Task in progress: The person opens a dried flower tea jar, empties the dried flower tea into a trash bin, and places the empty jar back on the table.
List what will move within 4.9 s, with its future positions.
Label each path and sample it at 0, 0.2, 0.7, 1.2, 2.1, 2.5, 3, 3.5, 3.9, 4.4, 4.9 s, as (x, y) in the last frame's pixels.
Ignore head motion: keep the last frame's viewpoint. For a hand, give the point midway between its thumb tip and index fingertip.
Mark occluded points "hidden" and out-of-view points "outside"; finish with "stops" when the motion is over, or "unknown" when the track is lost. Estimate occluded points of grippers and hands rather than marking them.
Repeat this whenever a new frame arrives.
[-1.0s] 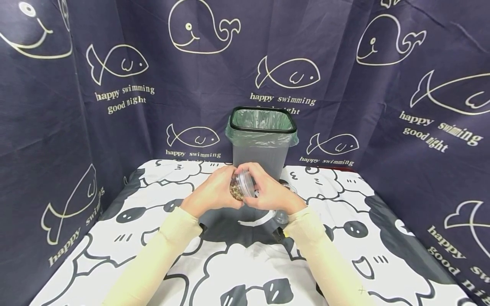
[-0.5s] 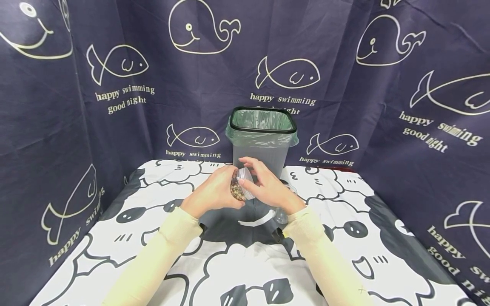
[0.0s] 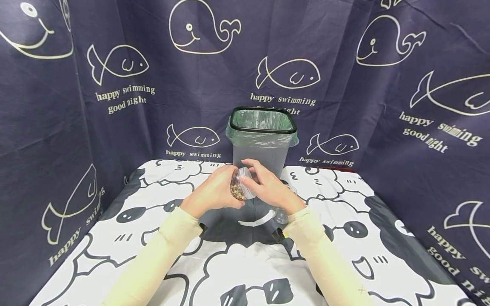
short clear plastic tea jar: (238, 185) (238, 185) (238, 185) (238, 184) (229, 172) (224, 166) stops
round translucent jar lid: (247, 183) (247, 183) (247, 182) (247, 181) (252, 175) (252, 182) (247, 197) (249, 208) (248, 211) stops
left hand: (246, 191) (246, 191) (246, 191) (245, 190) (234, 177) (228, 170) stops
right hand: (246, 170) (246, 172) (246, 174) (246, 175) (252, 171) (249, 179) (246, 195) (247, 208) (248, 211) stops

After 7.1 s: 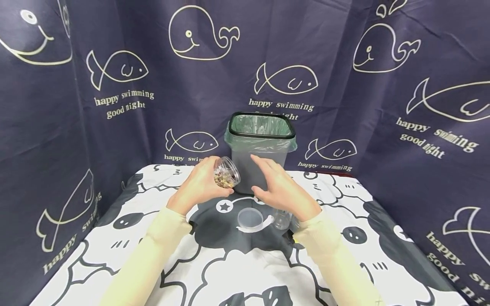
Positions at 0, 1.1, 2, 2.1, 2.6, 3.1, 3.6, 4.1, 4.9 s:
short clear plastic tea jar: (226, 173) (247, 133) (252, 111) (252, 110) (252, 107) (254, 107) (255, 105) stops
left hand: (231, 176) (252, 138) (258, 114) (259, 113) (258, 110) (257, 110) (257, 108) (257, 106) (257, 104)
right hand: (256, 171) (253, 131) (258, 110) (258, 110) (258, 108) (259, 109) (262, 107) stops

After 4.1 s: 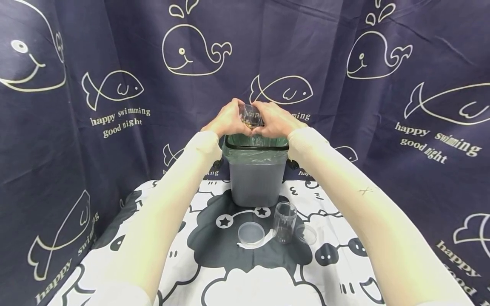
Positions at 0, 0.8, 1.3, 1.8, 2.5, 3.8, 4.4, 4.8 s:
left hand: (252, 119) (252, 117) (254, 116) (258, 116) (261, 117) (260, 107) (260, 108) (256, 115)

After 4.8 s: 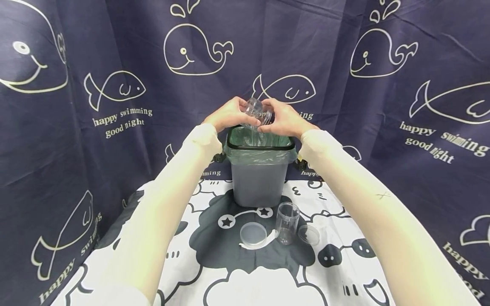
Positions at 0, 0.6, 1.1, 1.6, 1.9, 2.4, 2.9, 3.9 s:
short clear plastic tea jar: (259, 112) (250, 117) (245, 121) (238, 124) (233, 130) (225, 152) (223, 180) (228, 221)
left hand: (258, 114) (252, 121) (249, 125) (242, 128) (238, 133) (233, 155) (230, 184) (232, 223)
right hand: (265, 116) (259, 117) (256, 117) (264, 113) (267, 123) (264, 154) (252, 194) (249, 232)

